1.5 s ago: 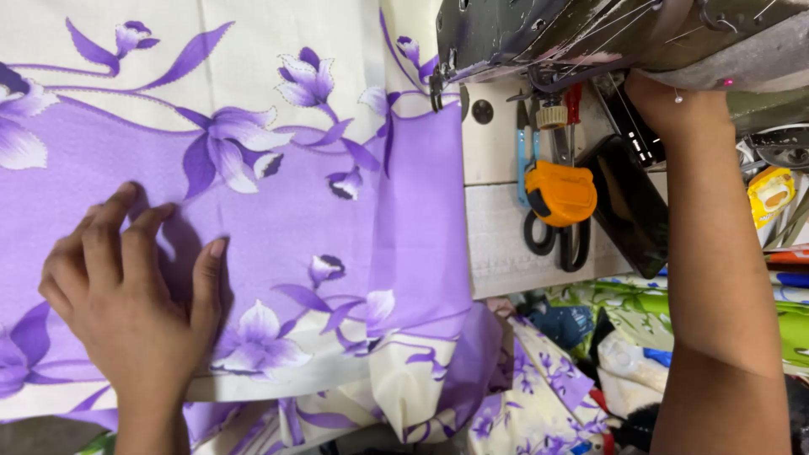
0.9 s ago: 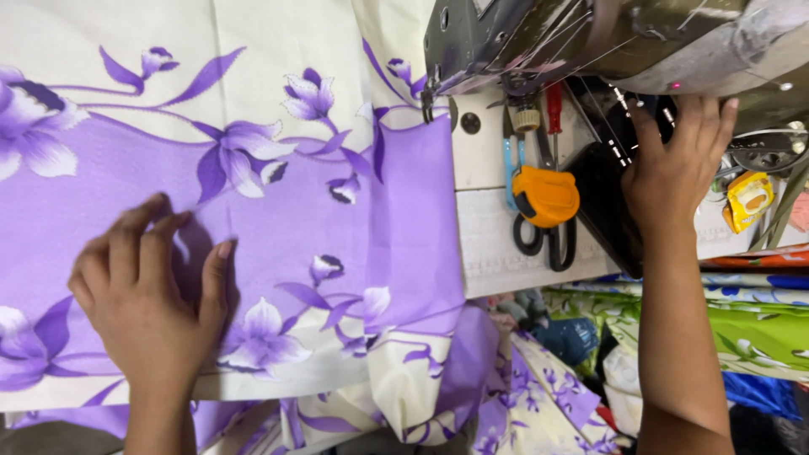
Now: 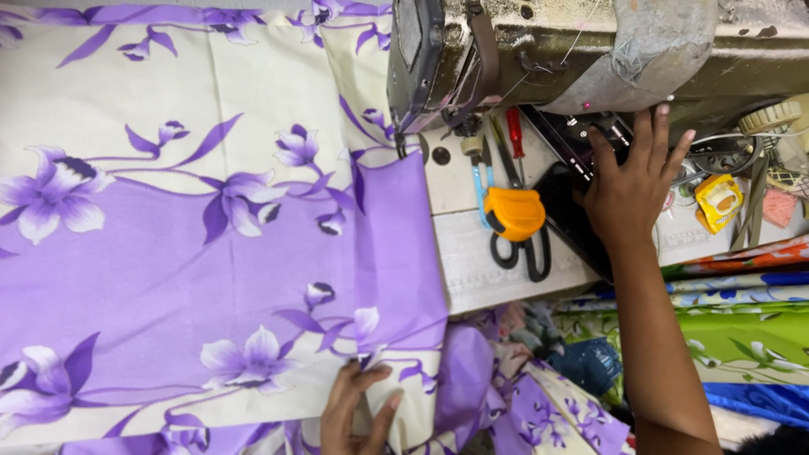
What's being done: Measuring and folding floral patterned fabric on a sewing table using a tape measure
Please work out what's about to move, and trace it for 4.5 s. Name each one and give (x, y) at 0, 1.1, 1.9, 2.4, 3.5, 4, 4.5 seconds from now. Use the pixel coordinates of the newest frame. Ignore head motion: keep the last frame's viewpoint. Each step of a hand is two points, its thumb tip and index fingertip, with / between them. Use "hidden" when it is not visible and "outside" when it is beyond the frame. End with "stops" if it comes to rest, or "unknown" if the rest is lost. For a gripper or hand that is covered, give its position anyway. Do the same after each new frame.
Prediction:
purple and cream floral fabric: (240, 259) (211, 277) (211, 277) (211, 277) (211, 277) (211, 275) (188, 279)
right hand: (594, 158)/(592, 133) (583, 167)/(592, 145) (558, 162)/(577, 131) (564, 157)/(595, 130) (508, 278)/(512, 287) (418, 411)/(421, 385) (503, 290)/(529, 249)

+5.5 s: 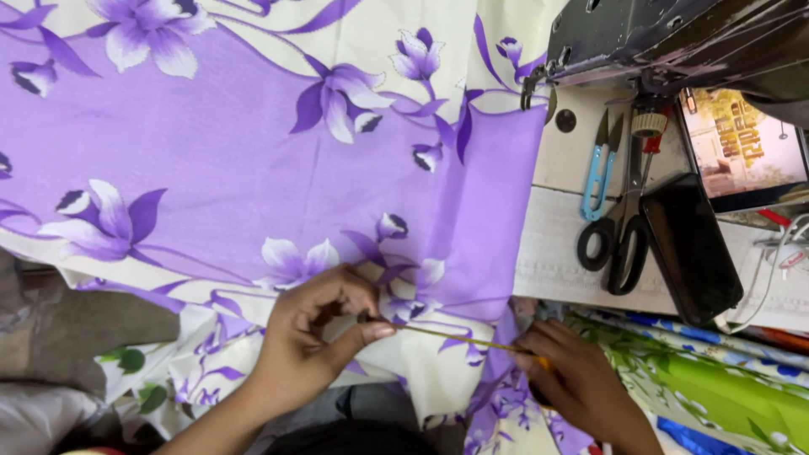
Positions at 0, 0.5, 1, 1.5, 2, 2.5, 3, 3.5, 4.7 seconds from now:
purple and cream floral fabric: (278, 190) (256, 206) (279, 201) (282, 201) (306, 208) (264, 220) (276, 211) (292, 212) (338, 190)
orange tape measure: (541, 370) (644, 350) (629, 355) (590, 376) (542, 420) (661, 359) (630, 343) (631, 353) (648, 379)
left hand: (395, 325)/(375, 317) (416, 320)/(416, 322) (406, 320)/(405, 324) (404, 320)/(406, 321) (442, 339)/(431, 349) (414, 333)/(410, 339) (415, 331)/(412, 334) (416, 331)/(413, 335) (490, 288)/(489, 290)
right hand: (516, 363)/(514, 354) (589, 312)/(579, 319) (572, 310)/(580, 322) (549, 346)/(538, 361) (498, 386)/(491, 399) (595, 320)/(594, 335) (581, 305)/(584, 313) (585, 311)/(589, 316) (634, 346)/(615, 348)

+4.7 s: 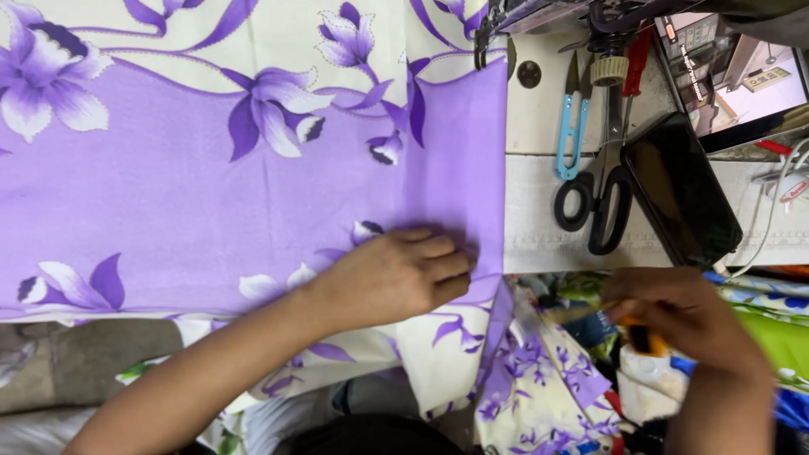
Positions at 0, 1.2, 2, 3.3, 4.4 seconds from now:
purple and cream floral fabric: (247, 209) (268, 205) (267, 207) (205, 177) (191, 139)
orange tape measure: (646, 336) (717, 318) (714, 319) (494, 310) (483, 281)
left hand: (457, 276)/(457, 278) (462, 273)/(463, 270) (467, 275)/(466, 266) (446, 44)/(459, 25) outside
right hand: (621, 312)/(603, 315) (649, 275)/(651, 284) (646, 278)/(670, 292) (493, 291)/(477, 269) (491, 280)/(471, 243)

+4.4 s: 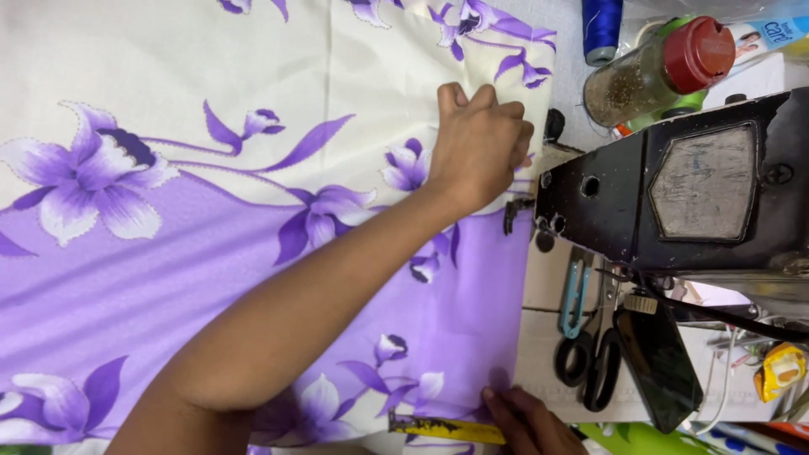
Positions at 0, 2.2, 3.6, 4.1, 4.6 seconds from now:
purple and cream floral fabric: (227, 259) (262, 110) (261, 199) (213, 127) (232, 231)
orange tape measure: (496, 435) (490, 297) hidden hidden hidden
left hand: (516, 156)/(513, 170) (553, 5)/outside (350, 41)/outside (567, 12)/outside (193, 383)/(168, 323)
right hand: (502, 433)/(485, 392) (489, 313)/(495, 264) unknown

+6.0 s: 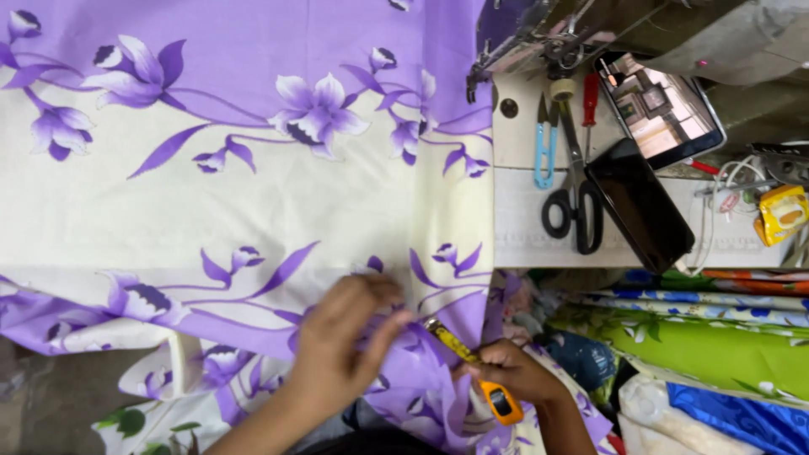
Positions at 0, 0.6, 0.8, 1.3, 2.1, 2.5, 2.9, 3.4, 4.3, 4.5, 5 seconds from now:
purple and cream floral fabric: (259, 209) (257, 206) (258, 206) (258, 214) (269, 213) (268, 216) (269, 216) (273, 212) (291, 199) (296, 194) (304, 190)
orange tape measure: (502, 402) (509, 381) (545, 364) (587, 299) (581, 295) (583, 294) (581, 294) (510, 292) (660, 299) (660, 301) (657, 307)
left hand: (408, 316)/(403, 303) (443, 318)/(439, 318) (408, 294)/(401, 298) (406, 286)/(404, 303) (404, 287)/(405, 294) (405, 286)/(405, 294) (405, 286)/(405, 294) (397, 288)/(396, 286) (450, 252)/(457, 251) stops
right hand: (469, 370)/(456, 378) (479, 349)/(482, 368) (527, 325)/(506, 325) (530, 271)/(527, 291) (529, 268)/(531, 288) (534, 266)/(524, 286) (537, 267)/(525, 286) (497, 291)/(475, 283) (599, 271)/(591, 294) (596, 272)/(591, 292) (601, 272)/(588, 287)

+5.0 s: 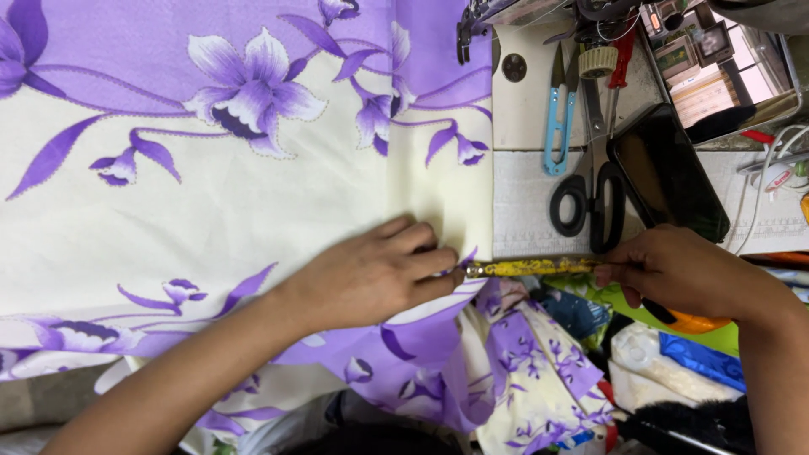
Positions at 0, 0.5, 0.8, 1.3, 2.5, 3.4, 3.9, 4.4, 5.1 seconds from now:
purple and cream floral fabric: (240, 209) (233, 209) (231, 212) (229, 213) (191, 155) (191, 55) outside outside outside
orange tape measure: (683, 317) (680, 319) (558, 345) (469, 315) (460, 289) (468, 239) (466, 197) (465, 170) (469, 144)
left hand: (441, 275)/(452, 276) (438, 279)/(452, 275) (425, 287)/(446, 274) (404, 265)/(451, 276) outside outside outside outside outside
right hand: (618, 272)/(601, 286) (601, 278)/(617, 300) (564, 337)/(526, 312) (491, 305)/(453, 276) (459, 291)/(450, 253) (478, 251)/(461, 215) (472, 203)/(457, 173) (474, 184)/(462, 140) (473, 168)/(464, 116)

